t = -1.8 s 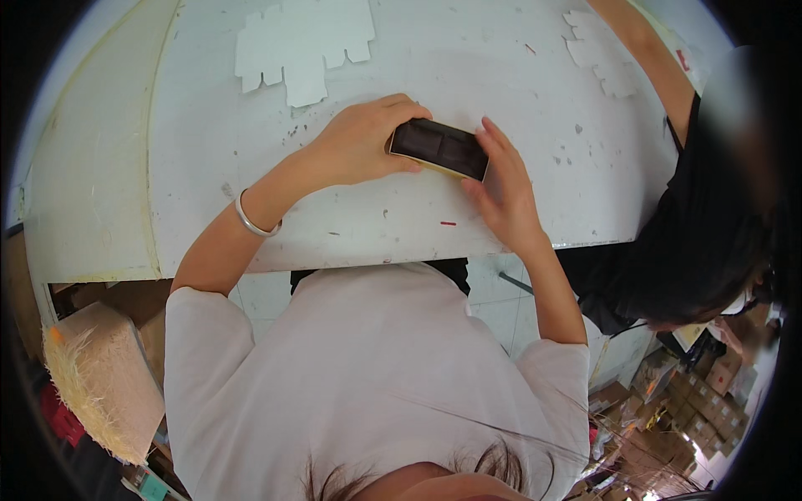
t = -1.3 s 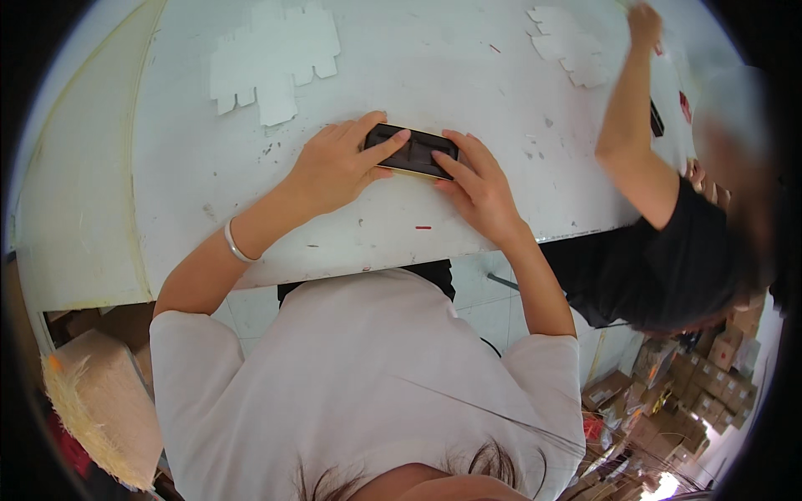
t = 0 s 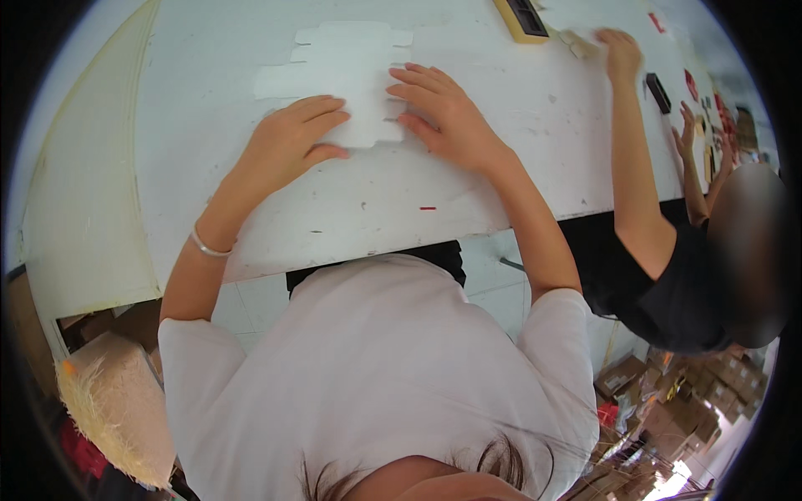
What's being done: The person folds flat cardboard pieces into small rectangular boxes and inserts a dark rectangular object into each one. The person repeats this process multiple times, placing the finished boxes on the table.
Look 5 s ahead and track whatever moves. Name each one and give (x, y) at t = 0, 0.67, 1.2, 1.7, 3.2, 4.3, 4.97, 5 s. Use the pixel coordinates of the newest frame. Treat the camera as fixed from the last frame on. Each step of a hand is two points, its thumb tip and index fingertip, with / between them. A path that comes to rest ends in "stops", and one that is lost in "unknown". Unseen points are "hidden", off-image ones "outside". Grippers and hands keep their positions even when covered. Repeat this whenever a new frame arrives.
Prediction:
white and gold cardboard box blank: (351, 83) (351, 58) (390, 117) (386, 107) (381, 143) (377, 125) (398, 140) (398, 140)
left hand: (338, 156)/(343, 117) (328, 91)/(333, 80) (381, 147)/(373, 147) (381, 156)/(374, 138) (369, 125)/(391, 99) (358, 145)/(371, 125) (367, 164)/(390, 155) (369, 168)/(391, 158)
right hand: (400, 125)/(394, 99) (396, 90)/(398, 84) (429, 148)/(426, 132) (419, 151)/(408, 137) (393, 164)/(401, 154) (402, 143)/(398, 142) (412, 191)/(401, 167) (413, 190)/(405, 168)

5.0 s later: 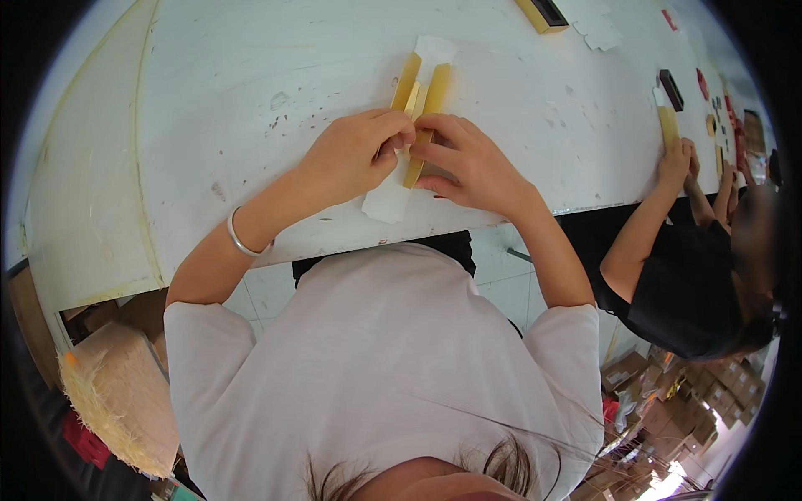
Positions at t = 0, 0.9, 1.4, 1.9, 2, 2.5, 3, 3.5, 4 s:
white and gold cardboard box blank: (414, 123) (408, 115) (413, 98) (414, 90) (415, 89) (412, 91) (418, 91) (437, 120) (446, 118)
left hand: (380, 151)/(405, 141) (405, 149)/(404, 142) (412, 154)/(422, 130) (418, 144)/(413, 132) (419, 144)/(411, 134) (420, 140)/(416, 122) (405, 146)/(408, 140) (373, 145)/(382, 147) (400, 172)/(426, 145)
right hand: (426, 176)/(419, 152) (441, 164)/(420, 125) (434, 156)/(435, 151) (435, 146)/(434, 126) (434, 146)/(436, 119) (434, 154)/(428, 133) (435, 157)/(428, 144) (481, 135)/(472, 124) (456, 173)/(455, 135)

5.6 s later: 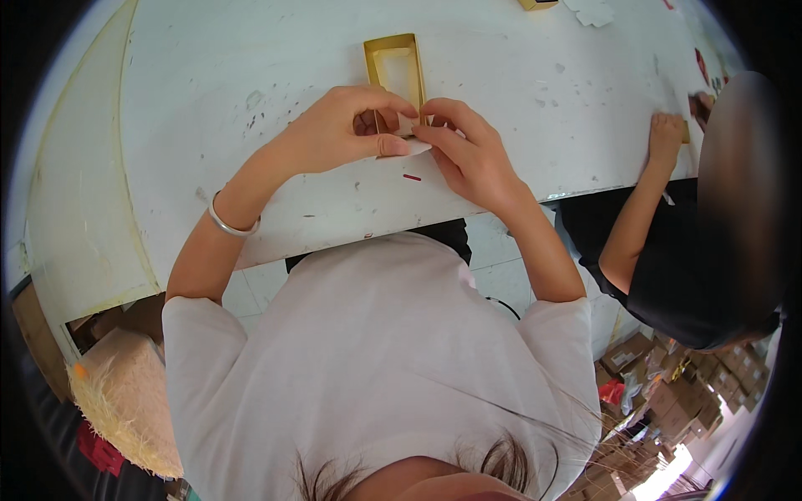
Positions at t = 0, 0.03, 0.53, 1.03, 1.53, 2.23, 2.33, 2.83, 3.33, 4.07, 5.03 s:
white and gold cardboard box blank: (396, 90) (396, 91) (402, 88) (396, 85) (400, 86) (387, 110) (385, 110) (404, 112) (402, 103) (410, 96) (415, 87)
dark rectangular tray insert: hidden hidden hidden hidden hidden hidden hidden hidden hidden outside (477, 92)
left hand: (401, 139)/(402, 125) (402, 140)/(404, 125) (402, 104)/(398, 94) (395, 141)/(398, 132) (392, 149)/(399, 135) (352, 119)/(391, 65) (351, 123)/(389, 61) (384, 138)/(386, 40) (389, 135)/(389, 41) (395, 128)/(385, 52) (379, 122)/(392, 38)
right hand: (433, 147)/(416, 128) (430, 146)/(416, 131) (416, 125)/(427, 116) (424, 142)/(418, 123) (425, 142)/(418, 135) (431, 149)/(415, 147) (434, 149)/(417, 145) (382, 77)/(383, 64) (381, 86)/(378, 75) outside (482, 78)/(482, 71)

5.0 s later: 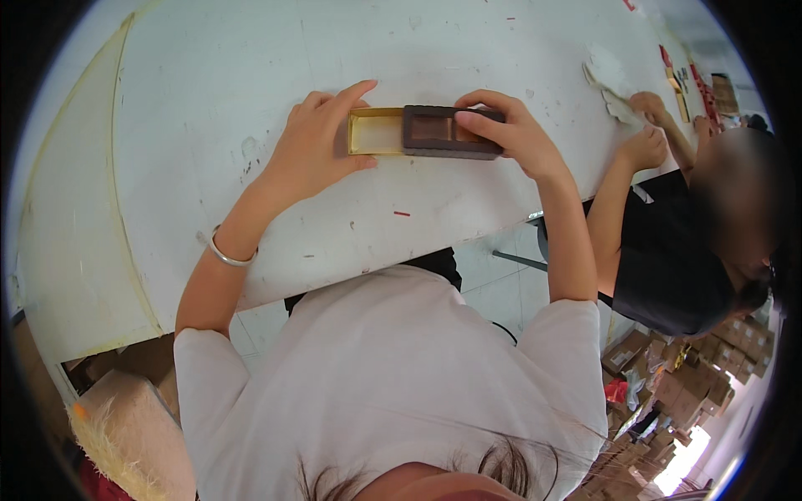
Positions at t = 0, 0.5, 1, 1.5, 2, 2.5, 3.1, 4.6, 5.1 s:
white and gold cardboard box blank: (396, 132) (399, 144) (389, 151) (385, 142) (382, 142) (372, 137) (408, 34) hidden hidden
dark rectangular tray insert: (452, 132) (420, 129) (390, 145) (386, 138) (382, 139) (372, 132) (411, 27) hidden hidden
white and gold cardboard box blank: hidden hidden hidden hidden hidden hidden hidden (480, 148) (388, 134)
left hand: (364, 166)/(373, 86) (369, 173)/(385, 102) (354, 170)/(382, 114) (406, 181)/(401, 108) (395, 167)/(396, 111) (346, 161)/(359, 98) (358, 120)/(341, 61) (402, 139)/(427, 111) (376, 191)/(374, 186)
right hand: (456, 118)/(456, 110) (425, 115)/(444, 106) (443, 162)/(423, 113) (442, 167)/(411, 145) (397, 206)/(410, 153) (398, 165)/(392, 112) (423, 65)/(432, 21) (565, 211)/(537, 179) (414, 191)/(405, 176)

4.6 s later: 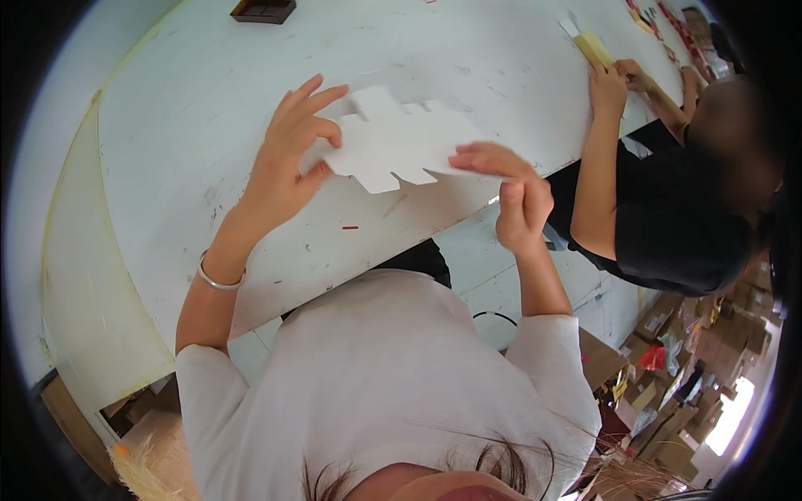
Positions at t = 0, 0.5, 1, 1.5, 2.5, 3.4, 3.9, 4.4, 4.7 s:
white and gold cardboard box blank: (401, 142) (327, 150) (325, 152) (317, 143) (324, 171) (319, 158) (322, 155) (331, 177) (335, 166)
left hand: (333, 153)/(344, 121) (326, 206)/(321, 203) (333, 170)/(329, 166) (319, 188)/(316, 181) (295, 152)/(303, 119) (322, 201)/(320, 188) (287, 138)/(292, 119) (308, 201)/(323, 186) (332, 226)/(332, 206)
right hand: (508, 184)/(472, 156) (368, 197)/(353, 186) (370, 182)/(351, 165) (361, 171)/(350, 167) (399, 193)/(380, 180) (362, 183)/(351, 171) (363, 155)/(356, 152) (356, 217)/(344, 202) (362, 204)/(364, 186)

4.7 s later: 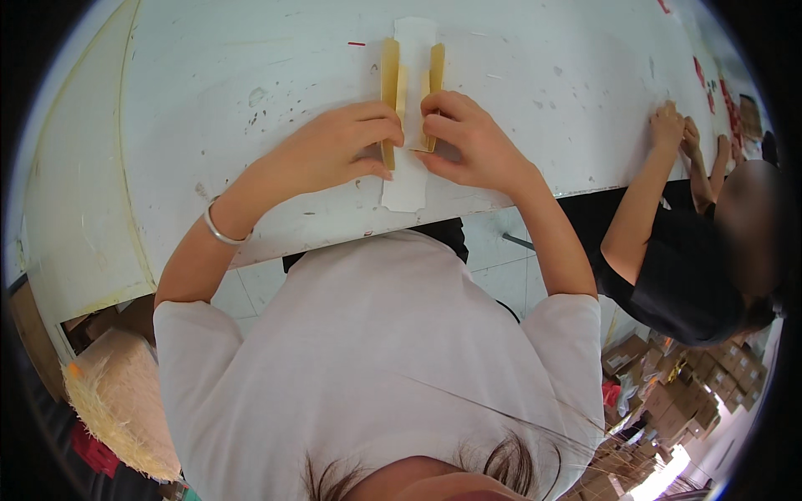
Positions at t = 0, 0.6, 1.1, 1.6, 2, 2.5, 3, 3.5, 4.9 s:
white and gold cardboard box blank: (411, 106) (394, 88) (409, 79) (404, 83) (399, 85) (402, 86) (406, 85) (411, 102) (376, 93)
left hand: (386, 168)/(396, 147) (399, 133)/(395, 125) (400, 124)/(401, 101) (390, 141)/(390, 127) (381, 142)/(384, 131) (380, 145)/(379, 134) (388, 140)/(381, 134) (336, 110)/(369, 99) (373, 136)/(373, 132)
right hand: (424, 156)/(434, 138) (430, 152)/(414, 125) (422, 132)/(423, 120) (415, 148)/(412, 131) (414, 158)/(409, 140) (416, 159)/(415, 145) (415, 146)/(418, 145) (452, 128)/(449, 105) (404, 152)/(388, 122)

